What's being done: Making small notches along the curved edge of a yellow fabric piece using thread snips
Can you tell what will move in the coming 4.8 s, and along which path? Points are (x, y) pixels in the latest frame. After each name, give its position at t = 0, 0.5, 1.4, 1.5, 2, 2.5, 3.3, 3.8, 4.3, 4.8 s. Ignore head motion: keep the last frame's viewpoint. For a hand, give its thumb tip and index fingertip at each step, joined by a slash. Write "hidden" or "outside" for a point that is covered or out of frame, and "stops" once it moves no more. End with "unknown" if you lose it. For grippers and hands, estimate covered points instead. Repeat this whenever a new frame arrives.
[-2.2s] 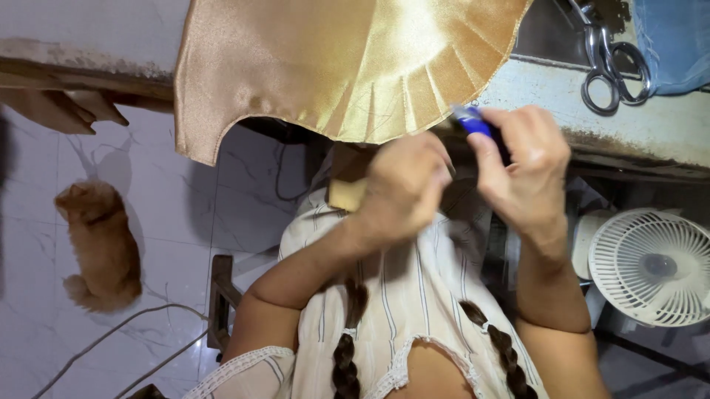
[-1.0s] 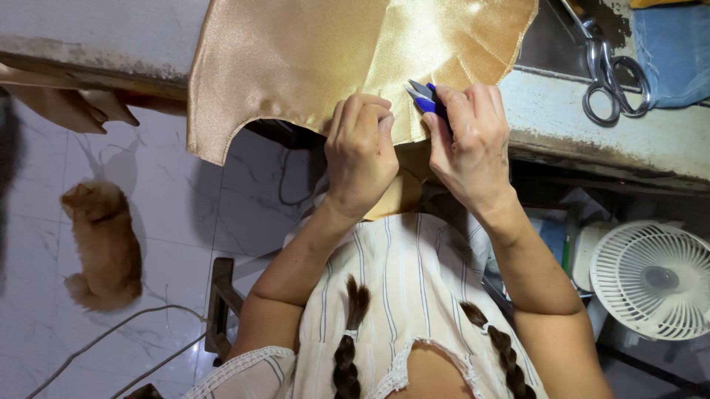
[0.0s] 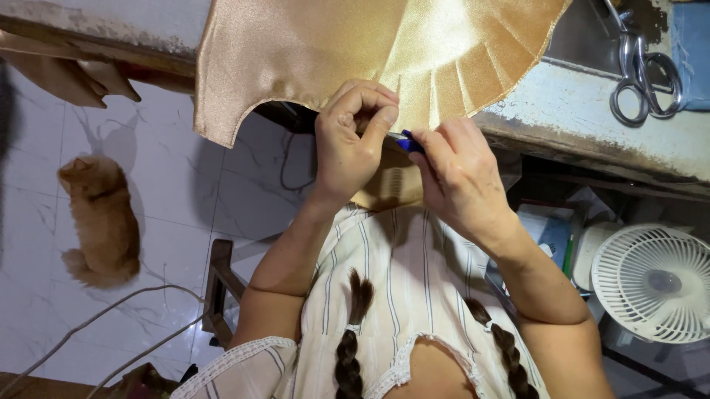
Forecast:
yellow and gold satin fabric piece: (372, 53) (370, 55) (375, 44) (376, 43) (376, 46) (377, 44) (378, 56) (372, 44) (338, 12) outside
blue thread snips: (408, 141) (445, 113) (417, 108) (412, 105) (414, 96) (393, 91) (362, 136) (571, 76) (595, 65) (596, 63)
left hand: (395, 103)/(394, 113) (430, 218)/(441, 208) (367, 88)/(364, 101) (366, 88)/(363, 103) (364, 90)/(361, 102) (356, 90)/(354, 105) (336, 103)/(341, 113) (464, 204)/(463, 195) (296, 91)/(304, 87) outside
right hand: (416, 151)/(418, 134) (441, 125)/(455, 95) (414, 119)/(428, 90) (411, 115)/(425, 86) (417, 107)/(424, 88) (397, 103)/(401, 82) (372, 141)/(370, 127) (564, 73)/(588, 47) (585, 60)/(616, 43) (585, 63)/(618, 43)

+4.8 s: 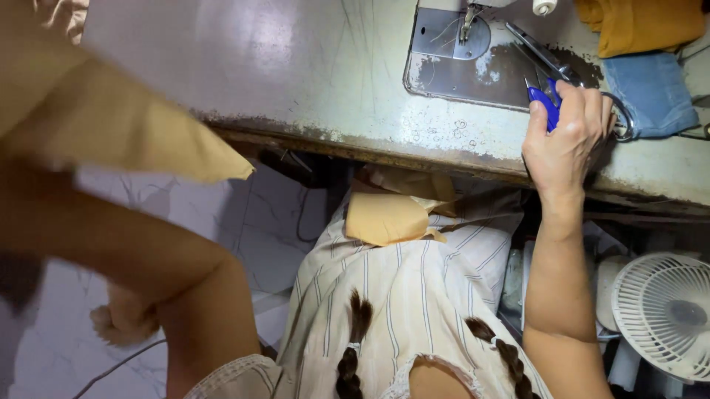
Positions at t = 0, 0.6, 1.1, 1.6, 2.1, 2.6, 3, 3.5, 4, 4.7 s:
yellow and gold satin fabric piece: (83, 105) (238, 87) (293, 76) (328, 70) (321, 85) (324, 81) (323, 87) (323, 92) stops
blue thread snips: (545, 102) (545, 105) (548, 102) (547, 104) (511, 127) (468, 118) (441, 130) (432, 126) (448, 151) (409, 135)
left hand: (3, 19)/(54, 30) (372, 118)/(381, 97) (399, 126)/(415, 101) (429, 116)/(451, 81) (421, 107)/(418, 115) (425, 105)/(421, 110) (415, 86)/(414, 94) (407, 100)/(402, 109) (385, 124)/(385, 131) (389, 123)/(386, 131)
right hand: (537, 103)/(558, 86) (539, 104)/(560, 88) (541, 102)/(563, 84) (541, 102)/(562, 84) (505, 123)/(521, 104) (469, 126)/(478, 108) (444, 140)/(451, 119) (434, 132)/(438, 120) (449, 160)/(454, 138) (415, 140)/(420, 135)

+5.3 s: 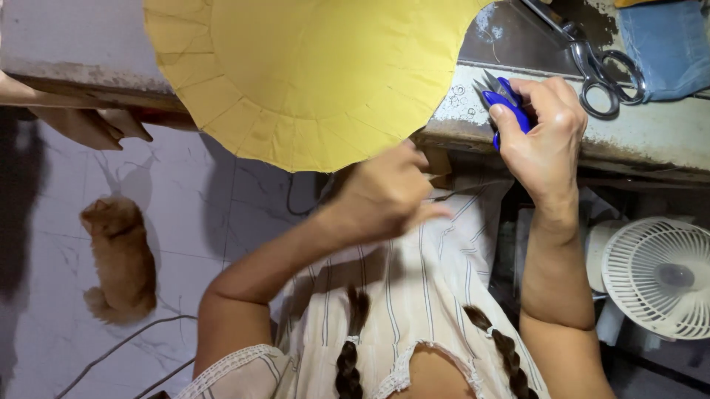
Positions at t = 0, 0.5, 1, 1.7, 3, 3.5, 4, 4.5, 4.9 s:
yellow and gold satin fabric piece: (302, 69) (309, 62) (295, 47) (285, 45) (292, 61) (282, 56) (281, 60) (283, 62) (298, 70)
blue thread snips: (503, 102) (509, 105) (497, 85) (469, 69) (467, 90) (459, 100) (432, 110) (408, 105) (512, 84)
left hand: (450, 210)/(415, 200) (353, 91)/(343, 24) (424, 69)/(414, 69) (417, 57)/(412, 62) (403, 91)/(398, 100) (391, 97)/(394, 101) (388, 77)/(388, 86) (390, 81)/(388, 91) (477, 219)/(473, 213)
right hand: (499, 107)/(509, 87) (504, 106)/(514, 84) (489, 82)/(505, 60) (468, 77)/(482, 54) (465, 96)/(470, 78) (459, 111)/(467, 91) (436, 118)/(443, 98) (415, 111)/(421, 101) (508, 81)/(525, 58)

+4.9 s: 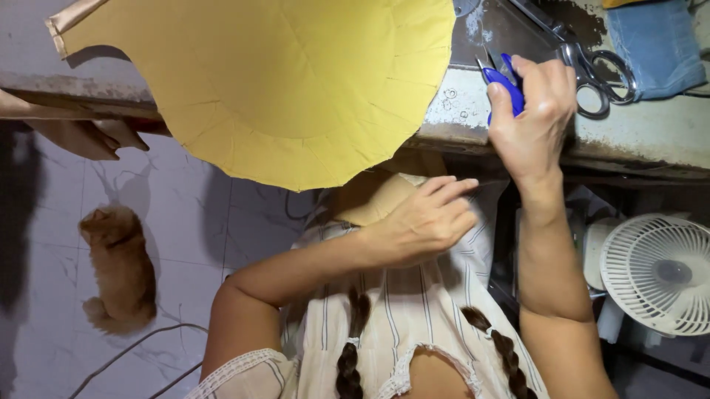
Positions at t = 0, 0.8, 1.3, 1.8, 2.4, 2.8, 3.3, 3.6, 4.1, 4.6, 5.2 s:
yellow and gold satin fabric piece: (291, 78) (265, 58) (264, 51) (258, 62) (255, 63) (256, 64) (272, 68) (269, 61) (267, 64) (260, 72) (255, 73)
blue thread snips: (504, 86) (499, 86) (499, 82) (399, 67) (391, 70) (407, 60) (482, 83) (480, 85) (436, 87) (424, 80) (386, 101)
left hand: (472, 222)/(468, 216) (373, 84)/(353, 18) (387, 44)/(386, 53) (380, 33)/(375, 42) (379, 31)/(373, 40) (384, 38)/(381, 50) (449, 188)/(419, 175) (383, 86)/(374, 91) (377, 73)/(372, 83) (371, 67)/(366, 78) (367, 57)/(363, 68)
right hand: (499, 84)/(516, 61) (496, 88)/(516, 62) (490, 87)/(508, 61) (402, 77)/(414, 66) (399, 79)/(413, 71) (414, 69)/(421, 63) (476, 85)/(490, 63) (475, 88)/(488, 66) (440, 97)/(453, 73) (429, 88)/(437, 73) (396, 112)/(404, 98)

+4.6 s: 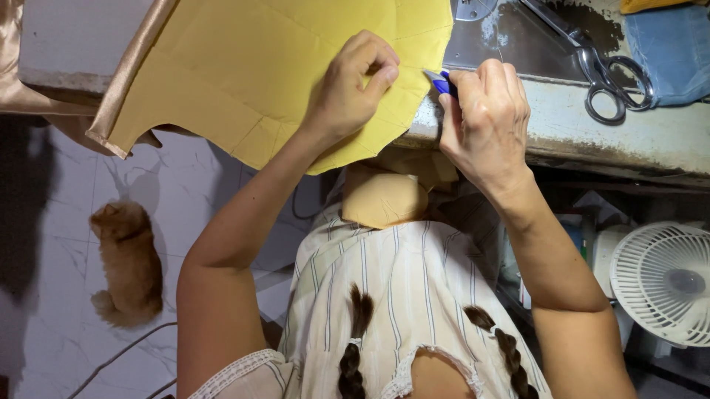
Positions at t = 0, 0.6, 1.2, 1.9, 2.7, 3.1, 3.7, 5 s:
yellow and gold satin fabric piece: (280, 72) (275, 73) (271, 74) (295, 68) (310, 69) stops
blue thread snips: (442, 83) (402, 103) (449, 87) (502, 85) (469, 73) (459, 80) (412, 81) (498, 93)
left hand: (389, 69)/(383, 79) (385, 59)/(380, 70) (415, 105)/(408, 123) (370, 119)/(380, 58) (413, 73)/(411, 74) (401, 55)/(402, 61) (396, 48)/(397, 55) (411, 84)/(408, 85)
right hand: (446, 91)/(455, 76) (412, 114)/(421, 100) (447, 89)/(455, 79) (501, 86)/(517, 63) (467, 89)/(484, 65) (464, 92)/(470, 75) (418, 93)/(427, 77) (493, 93)/(509, 72)

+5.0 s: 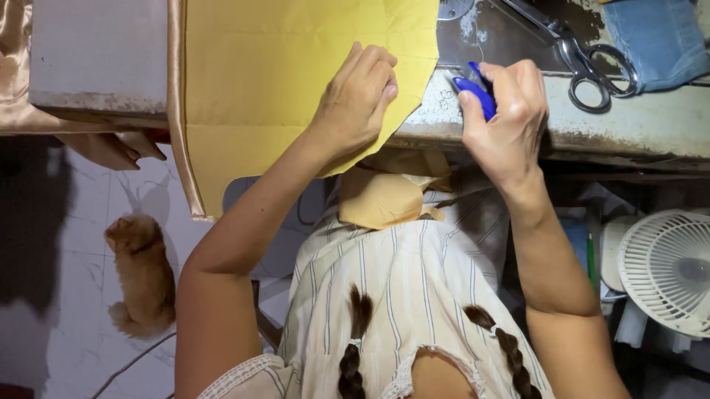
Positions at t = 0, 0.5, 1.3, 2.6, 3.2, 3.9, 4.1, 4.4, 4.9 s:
yellow and gold satin fabric piece: (291, 82) (275, 84) (279, 75) (291, 102) stops
blue thread snips: (475, 91) (447, 102) (409, 80) (452, 94) (476, 92) (409, 115) (411, 104) stops
left hand: (390, 88)/(387, 89) (376, 61)/(379, 66) (371, 57)/(370, 65) (343, 90)/(341, 96) (379, 134)/(383, 140) (360, 91)/(364, 100) (367, 91)/(366, 96) (362, 83)/(360, 90) (361, 78)/(361, 87)
right hand: (470, 92)/(483, 70) (443, 106)/(453, 83) (410, 86)/(419, 72) (450, 95)/(453, 76) (475, 92)/(479, 71) (410, 120)/(421, 106) (415, 114)/(423, 96) (415, 110)/(422, 99) (419, 110)/(425, 103)

